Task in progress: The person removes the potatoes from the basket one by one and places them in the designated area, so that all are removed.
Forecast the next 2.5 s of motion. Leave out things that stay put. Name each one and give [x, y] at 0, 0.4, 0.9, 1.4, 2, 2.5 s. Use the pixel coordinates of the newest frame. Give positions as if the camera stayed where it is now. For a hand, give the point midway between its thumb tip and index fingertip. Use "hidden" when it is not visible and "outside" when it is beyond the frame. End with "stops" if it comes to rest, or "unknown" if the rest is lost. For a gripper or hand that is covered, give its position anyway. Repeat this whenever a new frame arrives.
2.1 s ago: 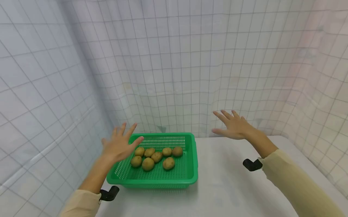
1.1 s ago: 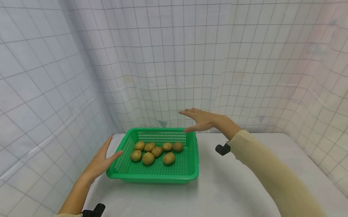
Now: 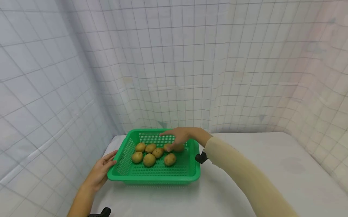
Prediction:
yellow potato: [170, 160] [170, 160] [170, 160] [169, 161] [171, 156] [176, 147]
right hand: [157, 142] [157, 150] [159, 158] [163, 164] [165, 158] [168, 149]

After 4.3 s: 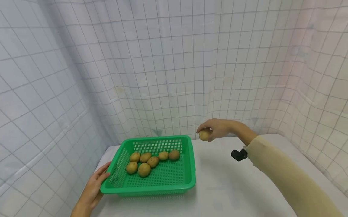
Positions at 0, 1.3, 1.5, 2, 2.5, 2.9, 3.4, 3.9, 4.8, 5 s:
yellow potato: [204, 135] [221, 143] [222, 143] [223, 147] stops
right hand: [197, 137] [213, 143] [214, 143] [215, 146] [213, 147] [213, 148] [214, 146] [215, 142] [208, 138] [206, 138]

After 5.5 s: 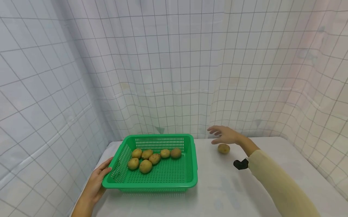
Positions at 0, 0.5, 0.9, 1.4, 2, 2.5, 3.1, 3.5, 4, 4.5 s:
right hand: [203, 136] [194, 135] [187, 135] [178, 135] [169, 139] [165, 143] [162, 146] [160, 149] [165, 152] [168, 155]

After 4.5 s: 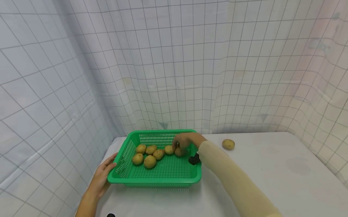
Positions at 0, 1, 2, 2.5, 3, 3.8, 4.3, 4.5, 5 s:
darker brown potato: [180, 152] [177, 153] [180, 143] [181, 142] [181, 141] [189, 137] [196, 135] [199, 135] [209, 133]
right hand: [172, 151] [171, 153] [173, 143] [173, 141] [173, 139] [181, 136] [188, 133] [192, 133] [201, 132]

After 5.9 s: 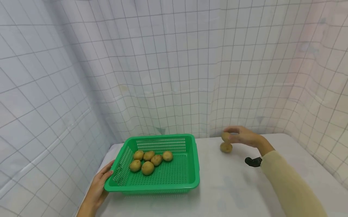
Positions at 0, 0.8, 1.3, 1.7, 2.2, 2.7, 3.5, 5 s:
darker brown potato: [227, 137] [238, 143] [242, 148] stops
right hand: [220, 135] [231, 140] [234, 145] [232, 147] [233, 146] [234, 143] [235, 141] [220, 138]

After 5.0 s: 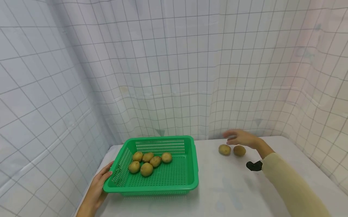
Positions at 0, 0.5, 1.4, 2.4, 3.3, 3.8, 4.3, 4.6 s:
right hand: [219, 140] [212, 139] [200, 137] [186, 138] [171, 142] [161, 145] [157, 150] [157, 154]

